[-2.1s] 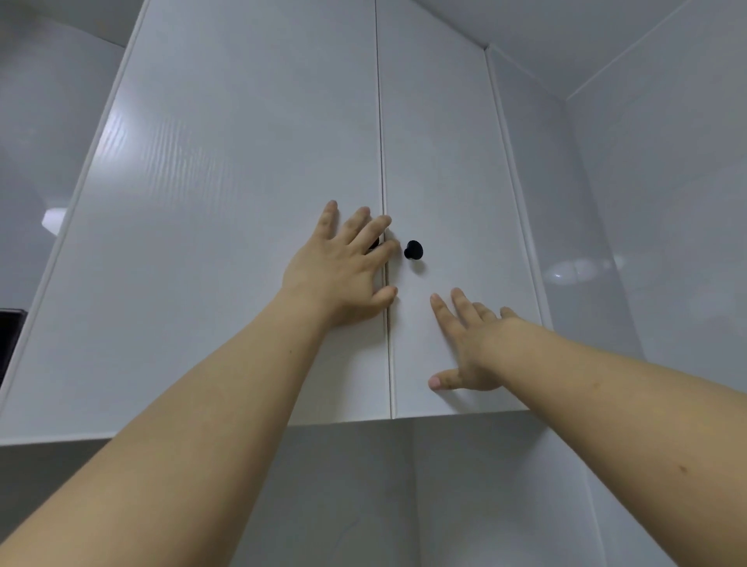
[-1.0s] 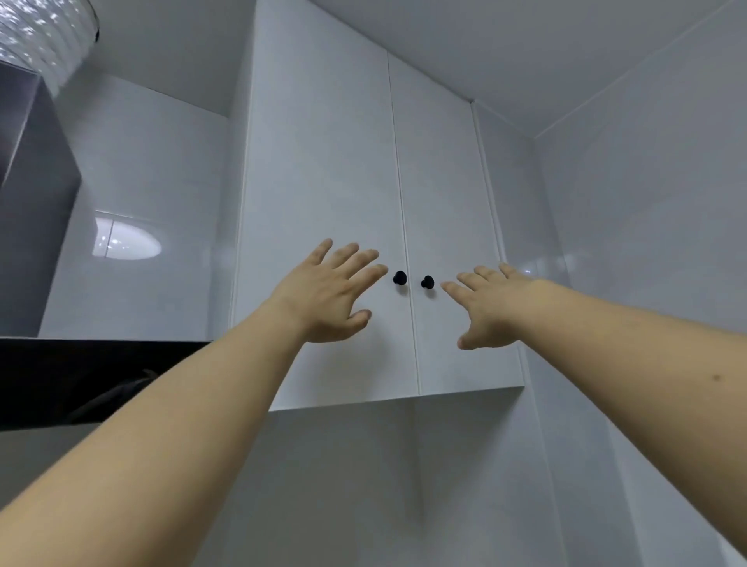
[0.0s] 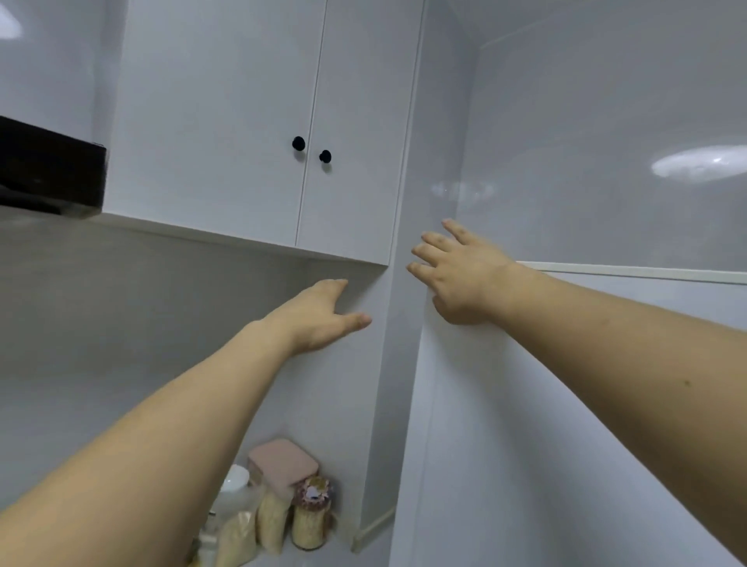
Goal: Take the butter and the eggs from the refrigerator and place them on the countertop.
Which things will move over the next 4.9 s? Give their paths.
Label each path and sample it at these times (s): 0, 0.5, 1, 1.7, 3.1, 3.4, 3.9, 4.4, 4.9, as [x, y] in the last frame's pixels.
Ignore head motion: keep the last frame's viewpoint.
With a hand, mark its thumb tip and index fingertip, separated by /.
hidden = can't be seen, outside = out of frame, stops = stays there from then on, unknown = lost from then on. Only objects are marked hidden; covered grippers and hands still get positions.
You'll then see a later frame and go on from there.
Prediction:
white refrigerator door: [572, 444] [567, 464] [541, 451] [565, 474] outside outside outside outside outside
left hand: [367, 314]/[343, 276] [442, 468]/[428, 450] [435, 473]/[424, 462] [428, 476]/[418, 463] unknown
right hand: [431, 286]/[406, 255] [423, 359]/[418, 338] [418, 386]/[420, 369] [409, 390]/[408, 363] unknown

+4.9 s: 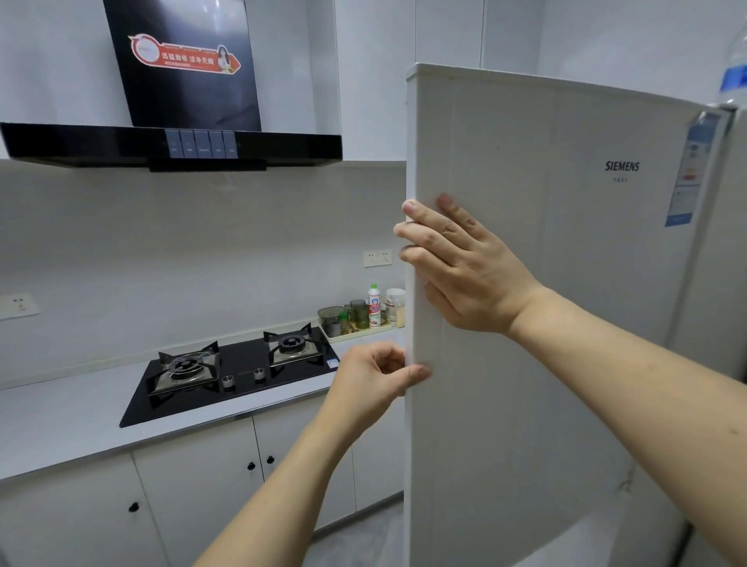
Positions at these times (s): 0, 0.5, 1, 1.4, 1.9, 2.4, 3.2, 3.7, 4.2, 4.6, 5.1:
white refrigerator door: [554, 333] [561, 339] [527, 361] stops
left hand: [429, 370]/[416, 374] [361, 367]/[356, 349] [250, 329]/[248, 306] [210, 329]/[213, 307] [266, 326]/[269, 309] [320, 311]/[323, 299] [416, 311]/[428, 304] [478, 326]/[491, 324] [520, 364]/[536, 368] [526, 399]/[542, 409] [513, 433]/[526, 425]
right hand: [429, 263]/[412, 251] [394, 260]/[378, 244] [261, 281]/[264, 258] [246, 292]/[259, 275] [305, 312]/[314, 300] [361, 312]/[368, 302] [436, 322]/[446, 322] [497, 345]/[508, 345] [524, 386]/[523, 390] [507, 427]/[522, 442] [503, 436]/[527, 456]

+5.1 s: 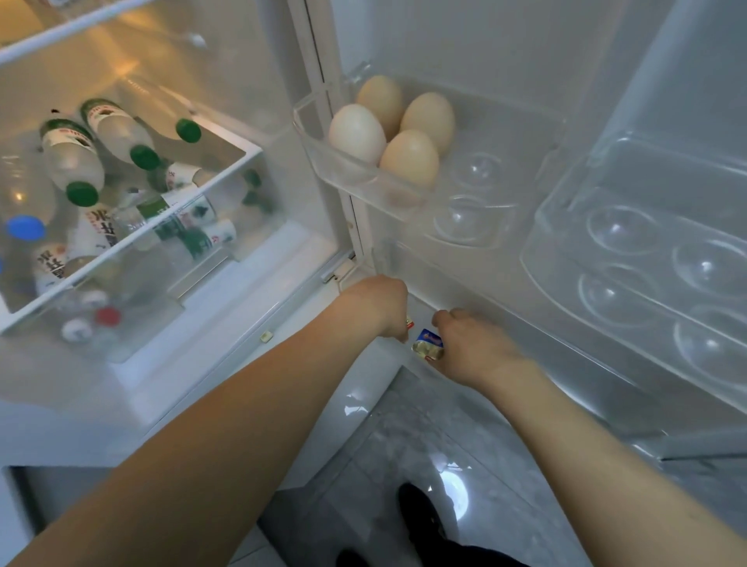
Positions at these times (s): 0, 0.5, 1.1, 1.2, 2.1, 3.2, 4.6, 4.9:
small butter packet: [407, 327] [395, 303] [379, 269] [338, 274] outside hidden hidden hidden
small butter packet: [428, 345] [428, 342] [433, 316] [420, 300] outside hidden hidden hidden
left hand: [407, 335]/[392, 314] [412, 337]/[398, 316] [378, 281]/[368, 270] [342, 285]/[336, 266] outside unknown
right hand: [418, 352]/[435, 318] [429, 352]/[436, 324] [436, 323]/[447, 307] [421, 308]/[431, 289] outside unknown

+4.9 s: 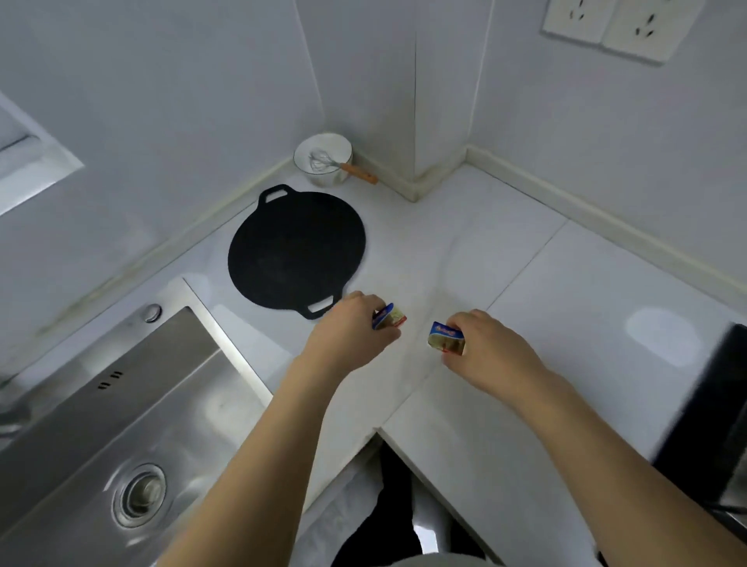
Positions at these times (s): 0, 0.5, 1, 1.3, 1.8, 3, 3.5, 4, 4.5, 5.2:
small butter packet: [389, 318] [387, 232] [381, 235] [381, 235] [381, 235] hidden hidden hidden hidden hidden
small butter packet: [447, 338] [423, 291] [392, 278] [379, 270] [386, 273] hidden hidden hidden hidden hidden
left hand: [395, 327]/[380, 324] [387, 236]/[380, 225] [363, 248]/[358, 228] [347, 256]/[342, 238] [377, 247]/[376, 228] unknown
right hand: [446, 349]/[449, 332] [422, 299]/[428, 288] [396, 283]/[397, 271] [385, 279]/[384, 263] [417, 279]/[424, 246] unknown

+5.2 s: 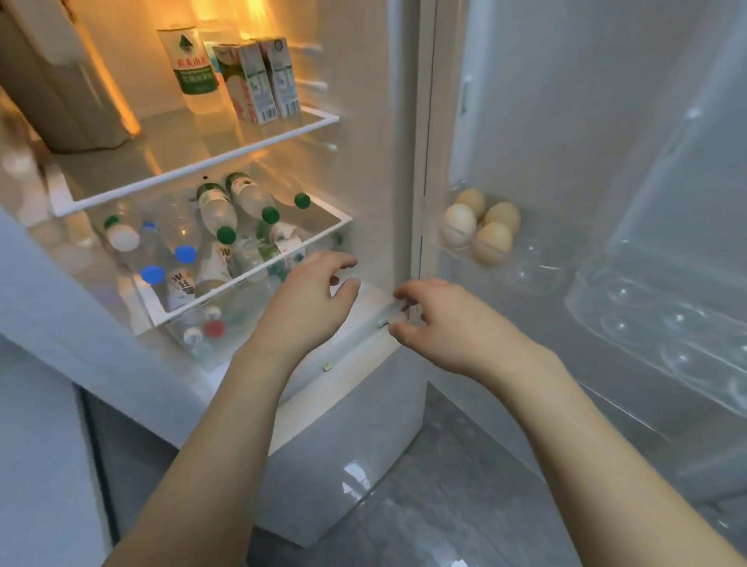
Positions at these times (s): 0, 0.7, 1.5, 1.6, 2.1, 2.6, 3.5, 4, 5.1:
pale cream egg: [458, 224] [458, 224] [461, 217] [460, 217] [456, 217] [457, 208] [275, 237] [25, 546] hidden
brown egg: [491, 243] [491, 243] [492, 235] [492, 235] [495, 234] [506, 218] [362, 187] [123, 406] hidden
left hand: [356, 275]/[359, 256] [449, 206]/[440, 190] [477, 214]/[442, 220] [476, 216]/[440, 223] [466, 214]/[438, 229] [467, 203]/[441, 230] [271, 229]/[272, 222] outside/[51, 523] unknown
right hand: [390, 318]/[391, 286] [500, 213]/[509, 197] [487, 237]/[506, 245] [483, 239]/[507, 243] [490, 230]/[513, 243] [502, 209]/[527, 222] [364, 179]/[352, 186] [114, 406]/[106, 412] unknown

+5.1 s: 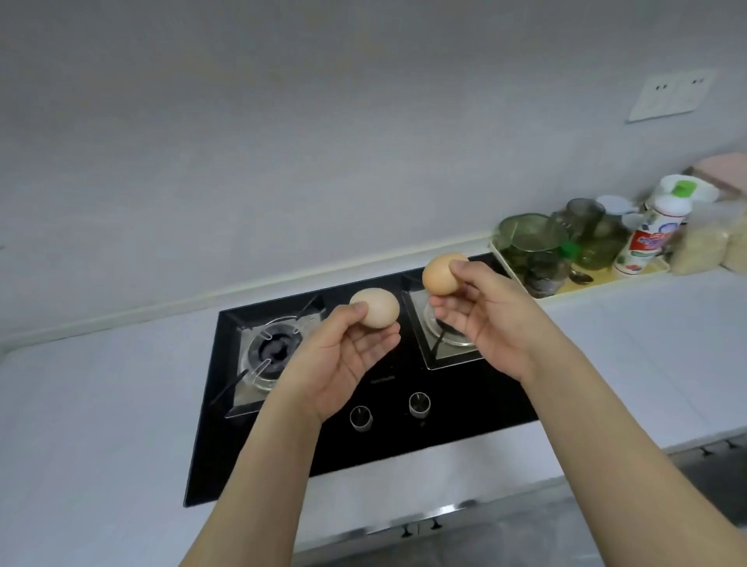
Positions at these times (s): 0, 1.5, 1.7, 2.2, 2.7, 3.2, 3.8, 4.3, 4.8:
pale cream egg: [373, 307] outside outside outside outside outside outside stops
brown egg: [446, 275] outside outside outside outside outside outside outside outside
left hand: [366, 306]/[382, 305] outside outside outside outside outside outside stops
right hand: [449, 262]/[434, 270] outside outside outside outside outside outside outside outside

